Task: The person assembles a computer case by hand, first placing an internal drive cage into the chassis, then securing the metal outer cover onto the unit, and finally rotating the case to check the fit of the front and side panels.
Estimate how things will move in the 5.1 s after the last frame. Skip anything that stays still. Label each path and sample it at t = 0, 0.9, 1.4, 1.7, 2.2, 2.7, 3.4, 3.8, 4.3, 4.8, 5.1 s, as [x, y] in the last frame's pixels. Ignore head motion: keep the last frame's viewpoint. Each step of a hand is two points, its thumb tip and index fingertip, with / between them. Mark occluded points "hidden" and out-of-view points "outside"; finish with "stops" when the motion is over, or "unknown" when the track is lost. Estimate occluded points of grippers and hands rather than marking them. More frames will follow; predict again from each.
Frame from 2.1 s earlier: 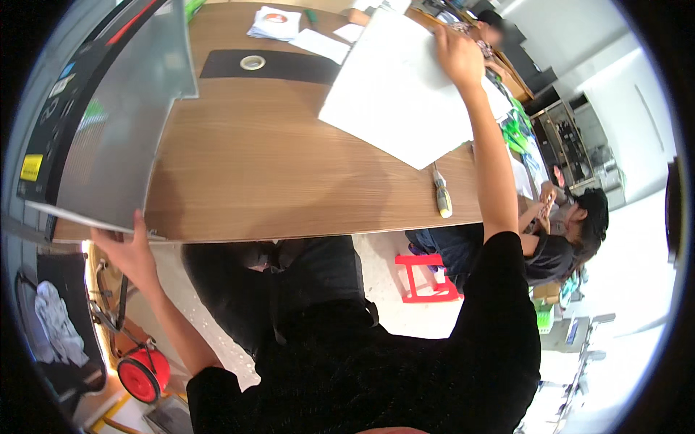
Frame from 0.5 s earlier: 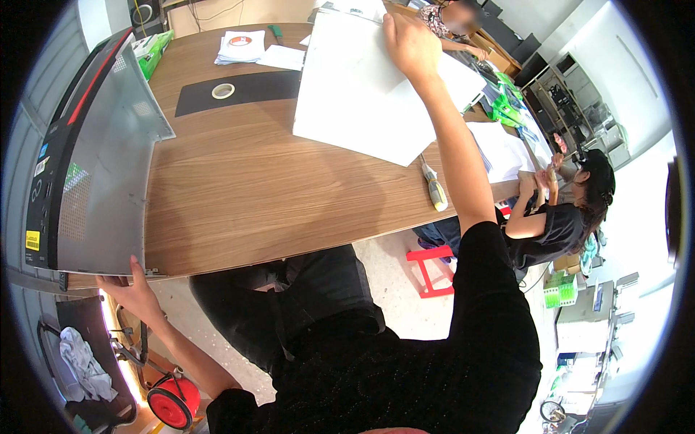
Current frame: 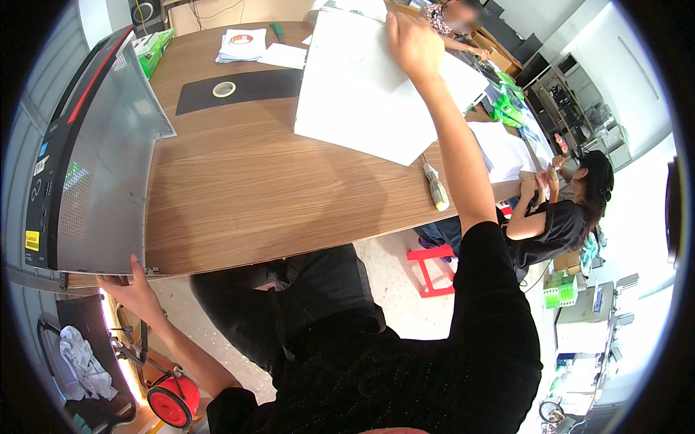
metal computer chassis with drive cage: [377, 86] [376, 87] [376, 86] [377, 87] [383, 89] [359, 98] [323, 113] stops
left hand: [129, 256]/[100, 261] [130, 256]/[101, 261] [130, 257]/[100, 262] [130, 258]/[101, 264] [126, 263]/[99, 268] [121, 262]/[98, 270] [122, 259]/[96, 264] [119, 258]/[95, 270] [118, 258]/[95, 266] [119, 261]/[98, 271] [117, 265]/[97, 272]
right hand: [390, 18]/[399, 30] [392, 18]/[400, 30] [391, 18]/[400, 31] [424, 31]/[426, 31] [485, 85]/[472, 75] [466, 108]/[444, 97] [397, 130]/[391, 114] [392, 149]/[389, 134] [358, 153]/[367, 131] [358, 155]/[367, 135] [370, 171]/[374, 156]

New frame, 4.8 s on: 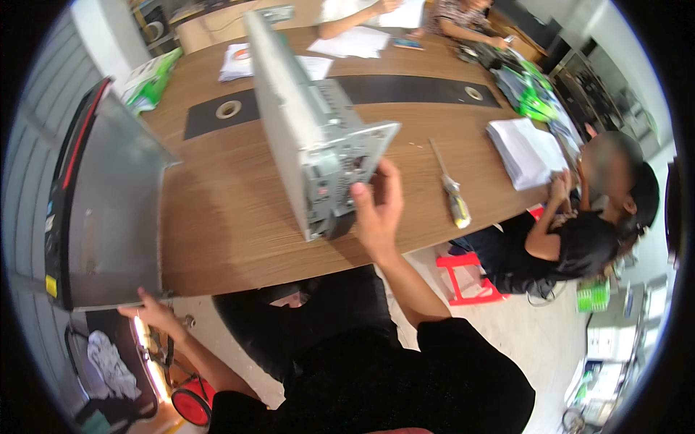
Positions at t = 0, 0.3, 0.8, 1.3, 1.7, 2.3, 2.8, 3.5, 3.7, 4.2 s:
metal computer chassis with drive cage: [315, 130] [322, 128] [320, 126] [320, 126] [320, 126] [322, 146] [254, 188] [228, 210] [245, 227] [245, 227]
white computer case cover with black front panel: [106, 201] [109, 195] [92, 168] outside [386, 50] [473, 153] [469, 155] [408, 165] [389, 150] [257, 162]
left hand: [137, 282]/[119, 289] [136, 284]/[119, 290] [113, 279]/[91, 283] [96, 142]/[34, 147] [376, 133]/[433, 111] [358, 148]/[364, 116] [136, 178]/[145, 134] [163, 229]/[170, 233] [164, 216]/[167, 214] [122, 134]/[145, 129]
right hand: [357, 183]/[369, 158] [377, 197]/[382, 177] [418, 210]/[416, 201] [576, 120]/[476, 56] [494, 174]/[461, 150] [462, 232]/[442, 212] [459, 230]/[438, 211] [452, 228]/[435, 213] [446, 218]/[428, 204] [366, 152]/[351, 140]

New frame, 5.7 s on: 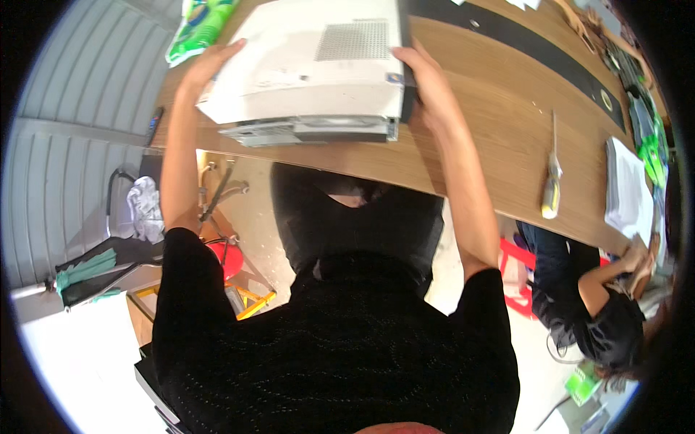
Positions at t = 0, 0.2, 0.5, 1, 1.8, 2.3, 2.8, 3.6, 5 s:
white computer case cover with black front panel: [315, 63] [330, 42] [303, 51] [291, 71] [311, 97] [323, 87] [331, 73] [327, 87] [323, 106]
left hand: [254, 37]/[253, 53] [249, 21]/[247, 36] [226, 1]/[234, 10] outside outside outside/[287, 3] [214, 79]/[214, 70] [217, 103]/[227, 99] [238, 87]/[246, 80]
right hand: [408, 51]/[406, 40] [421, 53]/[428, 32] [287, 173]/[347, 92] [240, 212]/[260, 148] [270, 225]/[275, 180] [289, 230]/[279, 203] [387, 137]/[408, 108] [390, 134]/[410, 101] [399, 106]/[408, 80]

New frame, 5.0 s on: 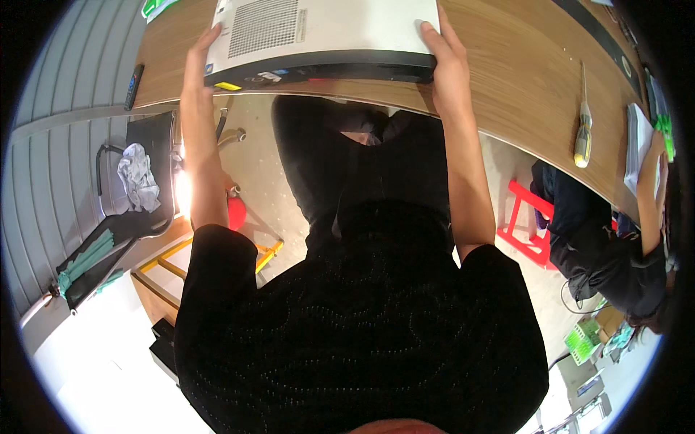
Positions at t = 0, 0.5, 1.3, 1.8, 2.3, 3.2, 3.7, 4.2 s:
white computer case cover with black front panel: [324, 33] [317, 14] outside [356, 2] [456, 43] [418, 45] [409, 53] [410, 59]
left hand: [217, 29]/[225, 23] [217, 18]/[232, 15] [246, 33]/[262, 22] [268, 55]/[276, 42] [320, 104]/[309, 83] [268, 36]/[294, 30] [260, 29]/[278, 34] [258, 28]/[268, 18]
right hand: [422, 25]/outside [435, 3]/outside outside [474, 5]/[463, 17] [581, 81]/[585, 72] [588, 142]/[582, 110] [549, 114]/[543, 80] [557, 162]/[566, 123]

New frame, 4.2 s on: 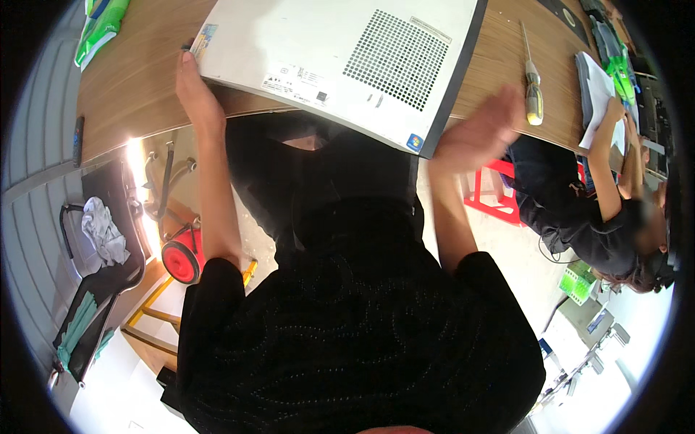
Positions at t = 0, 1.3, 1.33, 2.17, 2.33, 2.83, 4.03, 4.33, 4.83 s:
white computer case cover with black front panel: [342, 54] [278, 42] [285, 41] [284, 40] [287, 43] [279, 41] [314, 56] [339, 69] [363, 5]
left hand: [187, 54]/[196, 42] outside outside outside outside outside outside outside unknown
right hand: [509, 126]/[512, 85] [465, 81]/[470, 56] [480, 73]/[483, 51] [534, 40]/[521, 26] [548, 93]/[543, 75] [501, 47]/[507, 39] [395, 131]/[374, 113] [411, 140]/[396, 121] [411, 144]/[470, 82]

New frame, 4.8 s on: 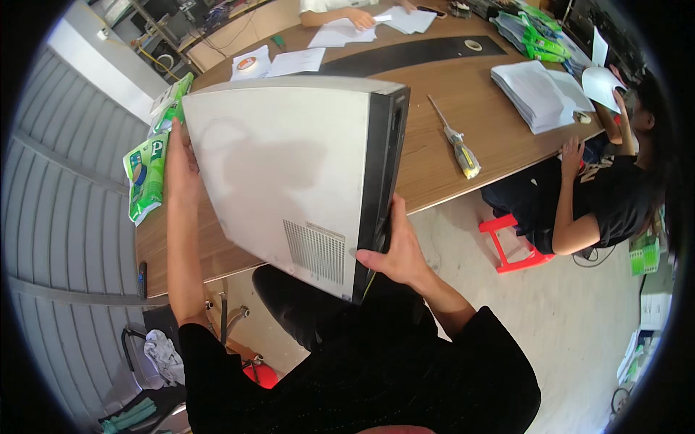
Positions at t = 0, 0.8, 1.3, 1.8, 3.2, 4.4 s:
white computer case cover with black front panel: [299, 179] [271, 158] [270, 154] [264, 169] [268, 166] [284, 151]
left hand: [183, 119]/[207, 121] [148, 116]/[165, 108] [154, 121]/[164, 113] [148, 127]/[165, 116] [148, 128]/[164, 120] [154, 126]/[166, 116]
right hand: [353, 254]/[386, 191] [422, 183]/[421, 135] [403, 57]/[381, 31] [429, 125]/[411, 122] [372, 158]/[369, 118] [442, 161]/[436, 149]

